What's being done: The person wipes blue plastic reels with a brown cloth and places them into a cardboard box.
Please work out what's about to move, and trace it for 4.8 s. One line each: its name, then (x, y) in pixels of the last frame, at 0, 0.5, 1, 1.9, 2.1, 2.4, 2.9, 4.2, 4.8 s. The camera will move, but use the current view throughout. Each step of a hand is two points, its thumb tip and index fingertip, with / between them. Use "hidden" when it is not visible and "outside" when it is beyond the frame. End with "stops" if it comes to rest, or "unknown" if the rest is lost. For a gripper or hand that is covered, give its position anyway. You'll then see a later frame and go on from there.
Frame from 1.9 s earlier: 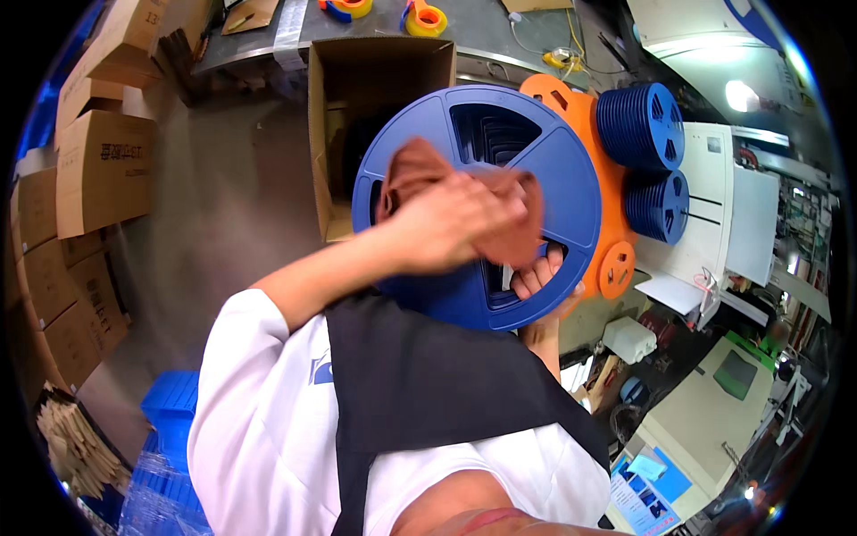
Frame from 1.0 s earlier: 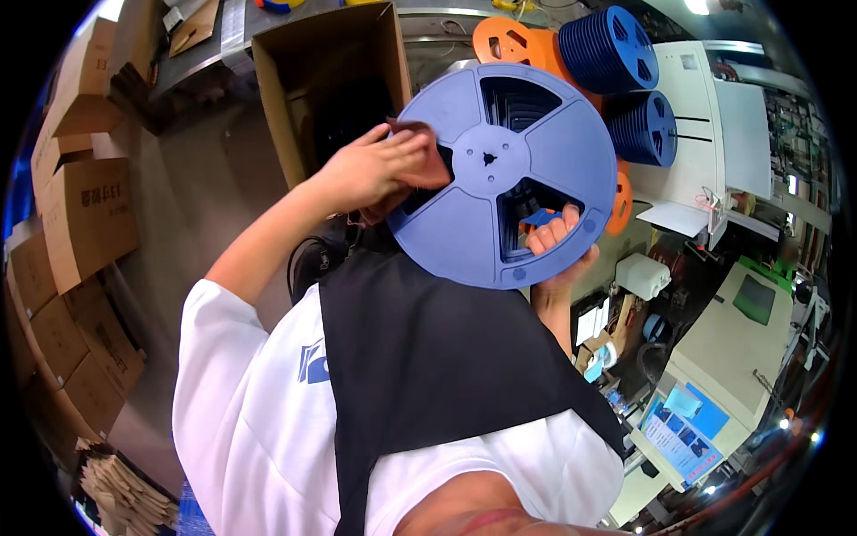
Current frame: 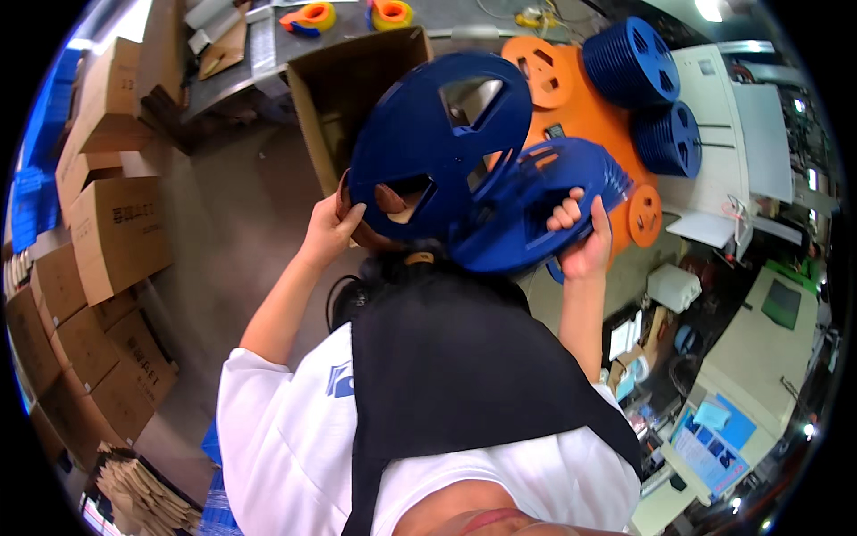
brown cloth: (379, 214) (340, 219) (359, 198) (405, 149) (417, 153) (436, 156) (429, 193) (364, 221) (302, 223)
stack of blue reels: (542, 205) (533, 212) (532, 212) (513, 195) (510, 196) (507, 200) (520, 205) (545, 221) (535, 218)
blue plastic reel: (439, 145) (399, 144) (348, 171) hidden hidden hidden hidden hidden hidden
blue plastic reel: (536, 205) (526, 210) (524, 206) (511, 191) (507, 193) (504, 195) (517, 194) (431, 154) (341, 178)
left hand: (363, 210)/(364, 188) (321, 212)/(328, 199) (344, 194)/(344, 187) (408, 206)/(420, 169) (415, 190)/(421, 157) (498, 192)/(520, 150) (415, 251)/(440, 223) (347, 213)/(360, 199) (343, 192)/(336, 187)
right hand: (599, 200)/(577, 196) (593, 215)/(576, 212) (583, 222)/(567, 217) (614, 271)/(597, 263) (615, 267)/(597, 261) (610, 262)/(589, 257) (624, 253)/(606, 248) (594, 227)/(581, 221) (588, 229)/(576, 222)

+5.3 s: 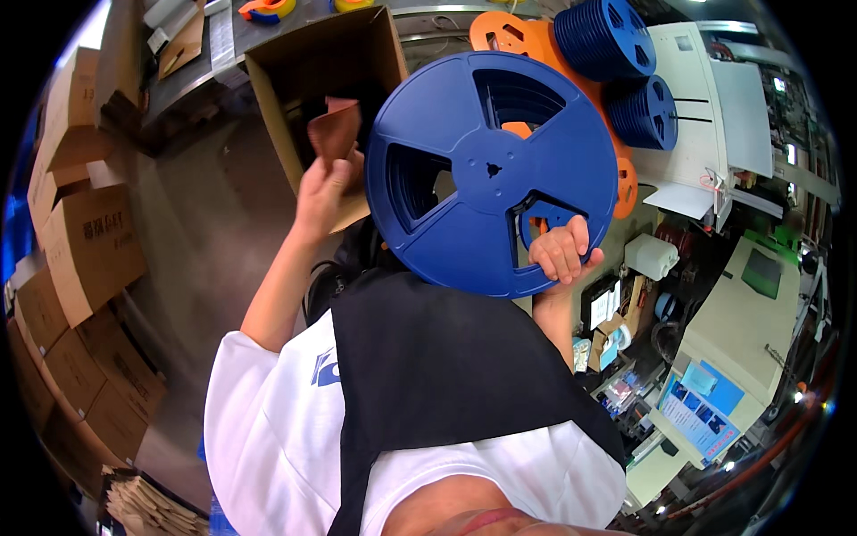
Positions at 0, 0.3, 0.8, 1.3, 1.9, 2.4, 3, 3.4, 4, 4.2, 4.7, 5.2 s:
brown cloth: (336, 134) (384, 145) (378, 133) (424, 175) (382, 192) (335, 202) (334, 217) (323, 211) (324, 153) (328, 107) (400, 159) (393, 193)
stack of blue reels: (493, 174) (476, 178) (475, 183) (482, 194) (492, 197) (523, 197) (509, 203) (506, 200) (494, 169) (483, 175) (478, 196) (495, 185)
blue plastic reel: (493, 170) (474, 179) (467, 185) (480, 192) (489, 182) (397, 126) (354, 140) (316, 152) hidden hidden hidden hidden
blue plastic reel: hidden hidden hidden hidden hidden (516, 193) (502, 197) (501, 195) (494, 164) (479, 176) (477, 194) (492, 172)
left hand: (343, 162)/(356, 146) (460, 182)/(480, 138) (403, 150)/(408, 122) (456, 235)/(484, 191) (375, 224)/(396, 202) (302, 197)/(316, 183) (299, 179)/(306, 177) (313, 171)/(321, 172) (314, 151)/(320, 142) (371, 163)/(365, 118) (439, 222)/(469, 181) (389, 233)/(416, 206)
right hand: (603, 253)/(584, 250) (593, 266)/(571, 265) (587, 269)/(568, 270) (584, 266)/(562, 262) (605, 183)/(563, 158) (568, 204)/(551, 197) (563, 203)/(555, 201) (557, 206)/(549, 203) (615, 238)/(585, 236) (616, 248)/(582, 249) (595, 257)/(560, 260) (632, 228)/(599, 224)

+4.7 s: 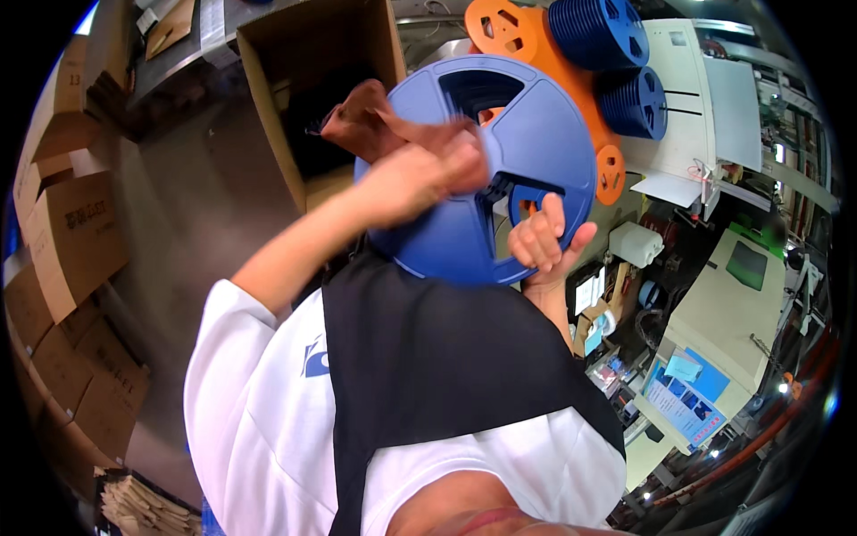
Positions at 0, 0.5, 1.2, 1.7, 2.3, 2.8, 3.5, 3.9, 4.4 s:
brown cloth: (395, 134) (388, 168) (334, 180) (306, 174) (312, 149) (404, 114) (394, 145) (386, 151) (366, 140)
stack of blue reels: (477, 172) (494, 160) (530, 191) (509, 187) (496, 147) (457, 153) (495, 152) (492, 151) (486, 139)
blue plastic reel: (475, 169) (492, 147) (414, 100) (362, 100) hidden hidden hidden hidden hidden
blue plastic reel: hidden hidden hidden (505, 181) (493, 142) (456, 151) (494, 138) (486, 130) (483, 117)
left hand: (433, 199)/(465, 157) (383, 209)/(411, 182) (310, 159)/(327, 150) (283, 156)/(293, 147) (299, 145)/(306, 137) (450, 167)/(467, 129) (382, 199)/(410, 170) (380, 194)/(410, 179) (371, 191)/(399, 179)
right hand: (596, 234)/(560, 237) (631, 208)/(598, 203) (588, 185)/(563, 177) (576, 182)/(554, 177) (610, 216)/(576, 210) (591, 212)/(553, 221) (628, 196)/(596, 191) (627, 184)/(598, 180) (629, 183)/(600, 182)

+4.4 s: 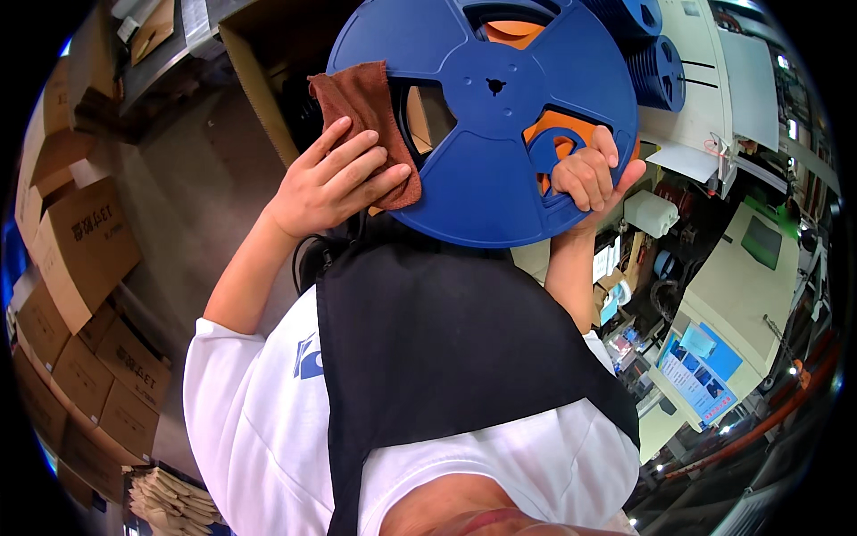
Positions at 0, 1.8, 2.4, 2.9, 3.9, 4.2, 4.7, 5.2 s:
brown cloth: (366, 127) (523, 124) (463, 153) (504, 169) (374, 133) (351, 163) (312, 170) (294, 190)
stack of blue reels: (495, 118) (596, 211) (575, 164) (527, 146) (572, 145) (564, 165) (529, 161) (510, 153)
blue plastic reel: hidden (597, 208) (574, 161) (526, 144) (463, 83) (436, 93) (412, 92) (366, 105)
left hand: (376, 180)/(404, 167) (513, 98)/(519, 97) (455, 112)/(452, 104) (477, 163)/(522, 131) (385, 154)/(379, 115) (346, 158)/(348, 130) (318, 170)/(319, 146) (286, 183)/(283, 162)
right hand: (649, 167)/(618, 165) (632, 285)/(623, 271) (644, 246)/(627, 236) (619, 215)/(581, 210) (616, 149)/(590, 124) (577, 166)/(571, 157) (567, 170)/(551, 167) (555, 157)/(535, 158)

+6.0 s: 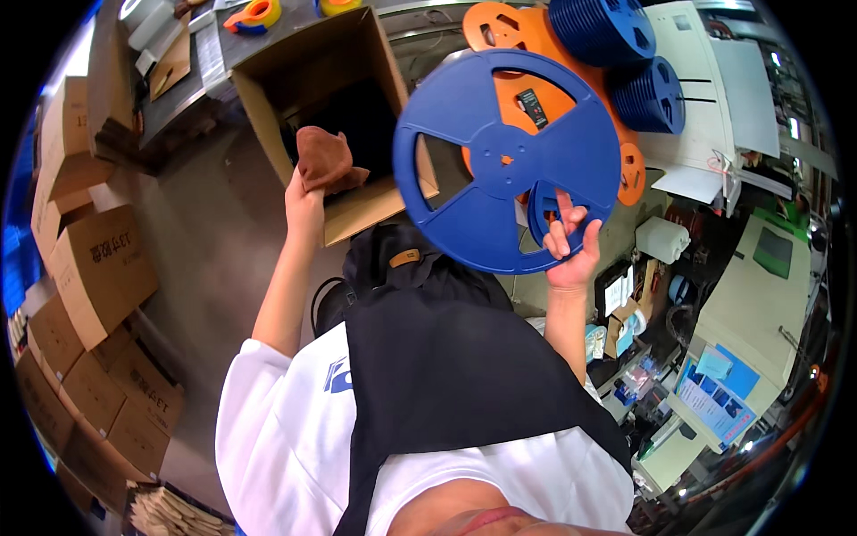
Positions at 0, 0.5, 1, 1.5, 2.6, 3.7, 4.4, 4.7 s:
brown cloth: (327, 161) (433, 173) (388, 190) (395, 208) (451, 273) (425, 274) (426, 269) (448, 278)
stack of blue reels: (506, 161) (453, 180) (488, 158) (488, 158) (497, 150) (446, 129) (437, 138) (450, 164)
left hand: (326, 183)/(327, 150) (444, 221)/(485, 181) (390, 222)/(424, 180) (387, 211)/(399, 184) (459, 307)/(509, 291) (426, 281)/(467, 273) (428, 283)/(469, 266) (440, 288)/(476, 272)
right hand: (603, 222)/(575, 216) (568, 223)/(543, 239) (603, 208)/(581, 217) (634, 190)/(584, 154) (491, 185)/(464, 143) (574, 149)/(518, 104) (566, 158)/(537, 152) (555, 170)/(532, 171)

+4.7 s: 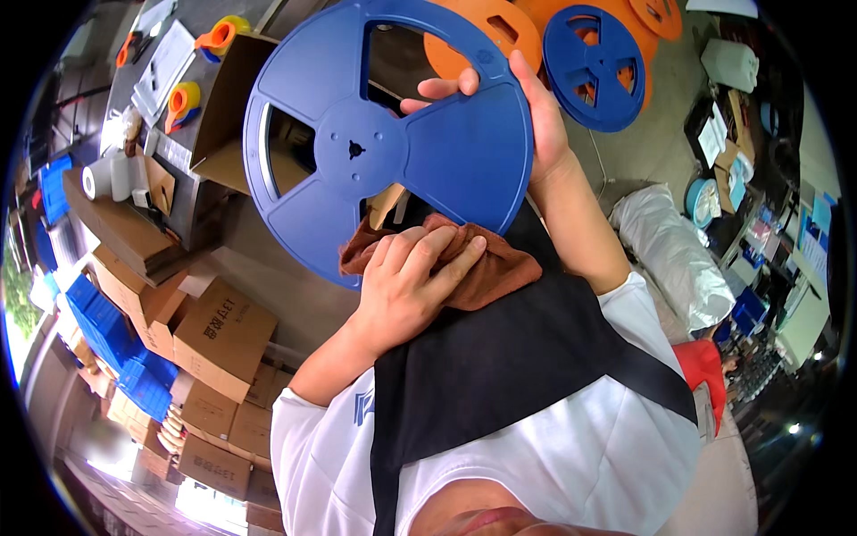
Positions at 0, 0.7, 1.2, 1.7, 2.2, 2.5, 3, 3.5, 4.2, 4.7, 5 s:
brown cloth: (449, 261) (477, 146) (491, 115) (492, 65) (420, 74) (408, 53) (360, 28) (499, 52) (412, 150) (335, 181) (342, 201)
stack of blue reels: (378, 145) (602, 77) (569, 79) (593, 83) stops
small bunch of blue reels: hidden hidden hidden hidden hidden hidden outside (520, 46) (452, 41) (523, 66) (572, 25)
blue plastic reel: hidden hidden hidden hidden hidden hidden outside (510, 43) (433, 38) (346, 91) (309, 94)
left hand: (447, 273)/(477, 243) (447, 149)/(469, 122) (488, 116)/(487, 104) (485, 75)/(482, 63) (427, 85)/(424, 86) (419, 63)/(417, 70) (426, 40)/(393, 34) (506, 62)/(483, 20) (421, 181)/(418, 156) (326, 174)/(319, 157) (285, 181)/(287, 157)
right hand: (520, 58)/(479, 87) (638, 130)/(625, 116) (611, 119)/(624, 124) outside unknown

